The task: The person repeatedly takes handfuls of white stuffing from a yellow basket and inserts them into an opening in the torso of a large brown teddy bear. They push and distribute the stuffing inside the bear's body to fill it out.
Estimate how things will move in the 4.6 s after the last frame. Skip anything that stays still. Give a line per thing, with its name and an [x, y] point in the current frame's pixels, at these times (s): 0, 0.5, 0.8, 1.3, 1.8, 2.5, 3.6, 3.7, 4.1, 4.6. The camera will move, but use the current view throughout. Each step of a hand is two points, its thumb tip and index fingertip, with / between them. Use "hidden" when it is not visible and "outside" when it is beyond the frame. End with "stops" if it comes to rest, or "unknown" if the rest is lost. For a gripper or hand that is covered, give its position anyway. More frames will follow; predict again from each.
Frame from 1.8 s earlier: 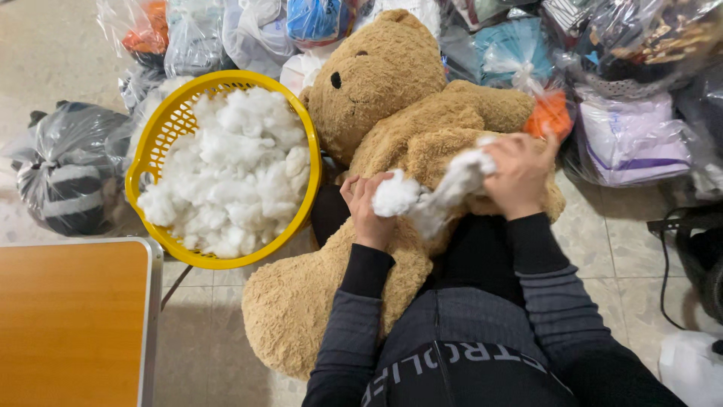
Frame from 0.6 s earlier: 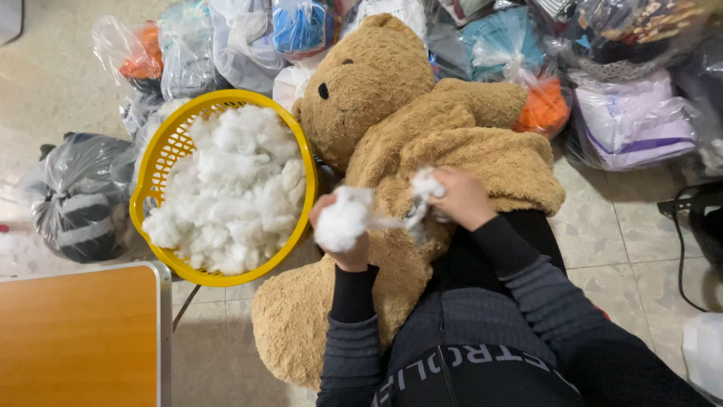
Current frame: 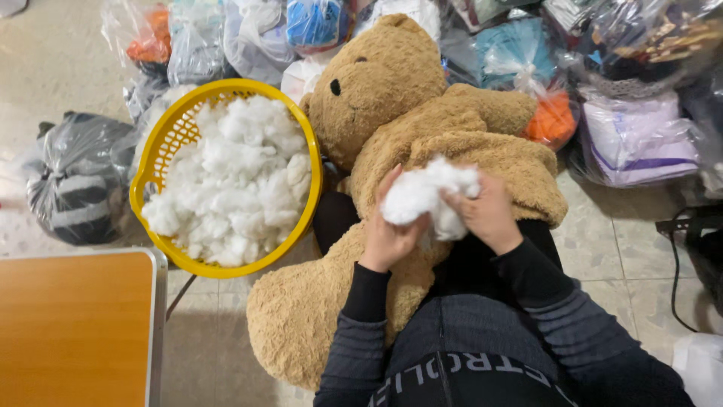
large clump of white stuffing: [429, 194] [433, 182] [439, 164] [398, 215] [354, 187] [199, 89] stops
small tuft of white stuffing: hidden hidden hidden hidden hidden hidden hidden hidden [425, 223] [490, 176]
left hand: [434, 220]/[398, 168] [441, 201]/[425, 160] [433, 184]/[419, 147] [414, 216]/[394, 200] [351, 192]/[330, 183] [277, 162]/[213, 163] [395, 201]/[385, 207] [394, 202]/[384, 208] [380, 201]/[381, 202] [381, 198]/[380, 202]
right hand: [444, 191]/[444, 177] [447, 200]/[440, 168] [457, 187]/[447, 151] [417, 199]/[393, 178] [424, 205]/[409, 169] [388, 217]/[386, 187] [416, 247]/[408, 219] [416, 241]/[412, 228] [436, 210]/[440, 211] [516, 168]/[516, 168]

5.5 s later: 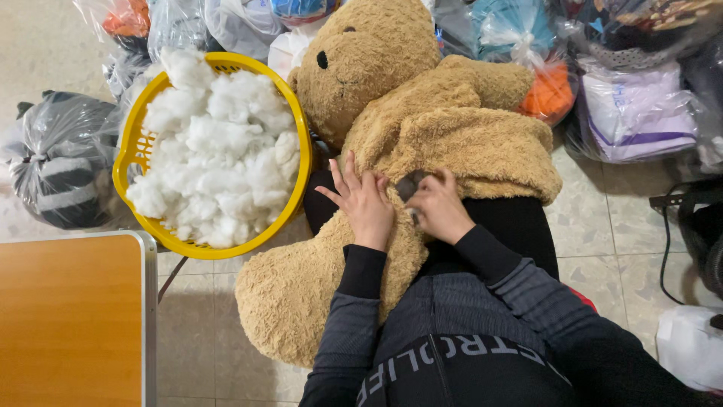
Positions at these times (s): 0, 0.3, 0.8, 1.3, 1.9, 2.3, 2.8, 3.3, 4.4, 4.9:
small tuft of white stuffing: [437, 192] [422, 204] [438, 187] [446, 178] [457, 165] [432, 173] [371, 184] hidden hidden hidden
left hand: [382, 178]/[379, 184] [385, 179]/[381, 184] [385, 179]/[383, 186] [386, 182]/[384, 186] [400, 176]/[391, 173] [443, 206]/[429, 160] [372, 195]/[362, 172] [223, 161]/[159, 161] [417, 192]/[397, 180] [381, 170]/[372, 175]
right hand: [415, 213]/[408, 210] [437, 192]/[426, 189] [460, 183]/[445, 174] [419, 231]/[419, 228] [474, 160]/[464, 151] [429, 189]/[426, 157] [381, 214]/[381, 176] [297, 223]/[281, 184] [431, 180]/[436, 165] [421, 188]/[423, 175]

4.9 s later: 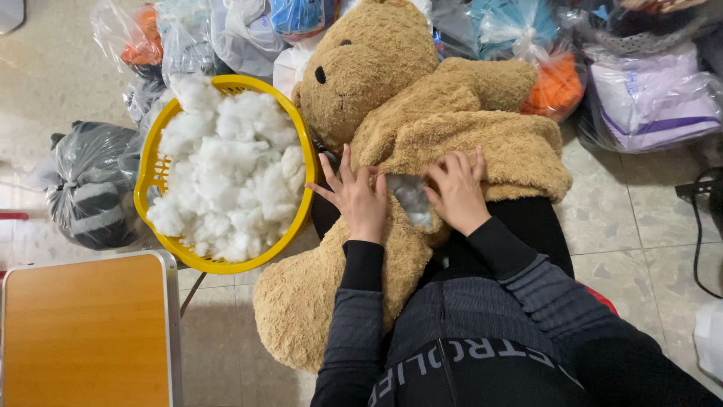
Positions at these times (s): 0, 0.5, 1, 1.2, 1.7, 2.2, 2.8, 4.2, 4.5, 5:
large brown teddy bear: [401, 153] [401, 151] [396, 151] [393, 151] [391, 152] [399, 152] [395, 155] [388, 159] stops
clump of white stuffing: hidden hidden hidden [418, 194] [429, 210] hidden hidden [412, 191] [402, 192] [365, 181]
left hand: [384, 175]/[376, 180] [385, 173]/[379, 177] [403, 181]/[386, 183] [402, 190]/[387, 190] [376, 181]/[367, 182] [379, 183]/[371, 182] [378, 181]/[370, 180] [403, 194]/[394, 172] [416, 202]/[397, 175] [375, 187]/[359, 176]
right hand: [425, 190]/[427, 177] [406, 189]/[399, 179] [423, 199]/[419, 194] [433, 209]/[424, 203] [455, 220]/[442, 213] [406, 197]/[397, 184] [407, 216]/[411, 214] [442, 194]/[437, 156] [418, 192]/[420, 158] [428, 216]/[421, 207]

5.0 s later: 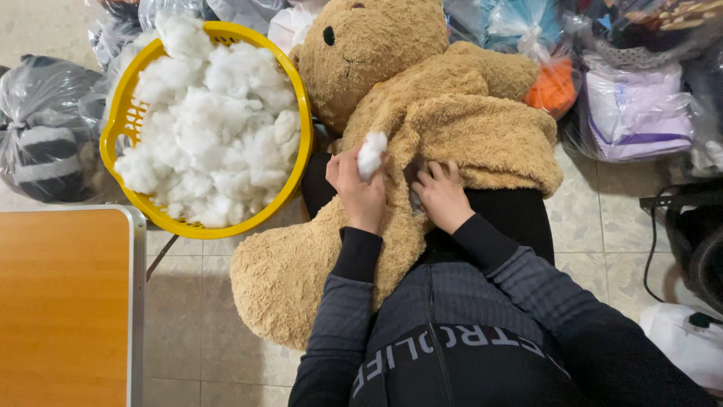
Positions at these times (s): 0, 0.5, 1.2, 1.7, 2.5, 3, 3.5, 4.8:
clump of white stuffing: [371, 154] [371, 140] [370, 143] [371, 142] [411, 163] [402, 160] [398, 154] hidden
left hand: [379, 162]/[364, 148] [373, 151]/[365, 132] [374, 156]/[365, 135] [373, 159]/[365, 135] [394, 172]/[389, 144] [410, 173]/[402, 154] [406, 169]/[376, 140] [251, 121]/[222, 109]
right hand: [424, 199]/[418, 189] [442, 203]/[433, 201] [423, 175]/[423, 167] [424, 190]/[429, 183] [439, 177]/[437, 166] [415, 153]/[413, 138] [423, 150]/[410, 131] [297, 160]/[271, 126]

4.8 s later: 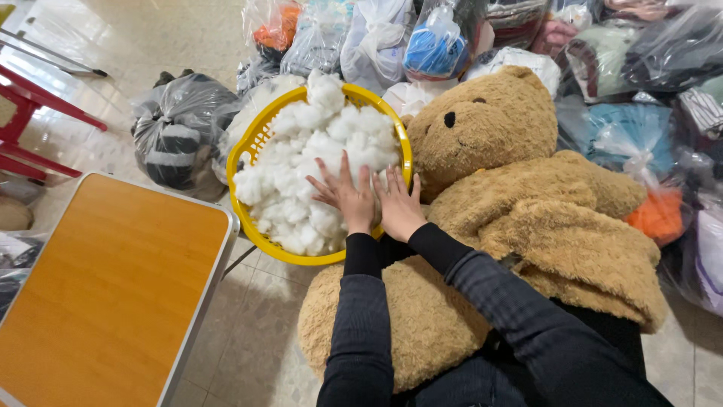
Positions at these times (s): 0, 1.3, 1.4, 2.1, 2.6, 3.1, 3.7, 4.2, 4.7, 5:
clump of white stuffing: hidden hidden hidden hidden hidden hidden hidden [490, 279] [510, 269] [531, 247]
left hand: [364, 169]/[344, 153] [470, 220]/[470, 211] [497, 242]/[496, 236] [479, 250]/[495, 240] [477, 249]/[496, 237] [478, 248]/[494, 234] [477, 249]/[493, 235] [479, 246]/[492, 235] [477, 247]/[492, 235] [484, 244]/[493, 231]
right hand: [387, 211]/[375, 176] [527, 250]/[520, 240] [530, 253]/[523, 243] [528, 270]/[524, 264] [504, 263]/[505, 258] [510, 298]/[498, 293] [480, 281]/[482, 280] [484, 289]/[492, 278] [510, 282]/[515, 274] [549, 270]/[553, 256]

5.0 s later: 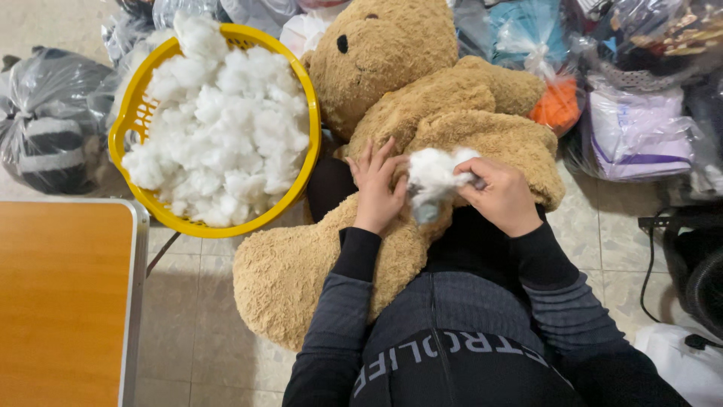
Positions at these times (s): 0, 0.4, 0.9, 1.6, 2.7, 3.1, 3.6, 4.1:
clump of white stuffing: [441, 170] [426, 168] [373, 167] [247, 188] [248, 182] hidden hidden hidden
left hand: [402, 178]/[408, 162] [427, 190]/[408, 146] [370, 174]/[349, 153] [242, 196]/[210, 197] [258, 185]/[227, 181] [285, 170]/[273, 168] [367, 159]/[362, 146] [409, 201]/[418, 179]
right hand: [461, 188]/[462, 174] [447, 189]/[438, 166] [411, 182]/[387, 156] [303, 206]/[282, 190] [320, 211]/[312, 196] [402, 190]/[393, 175] [434, 212]/[425, 201] [437, 219]/[429, 206]

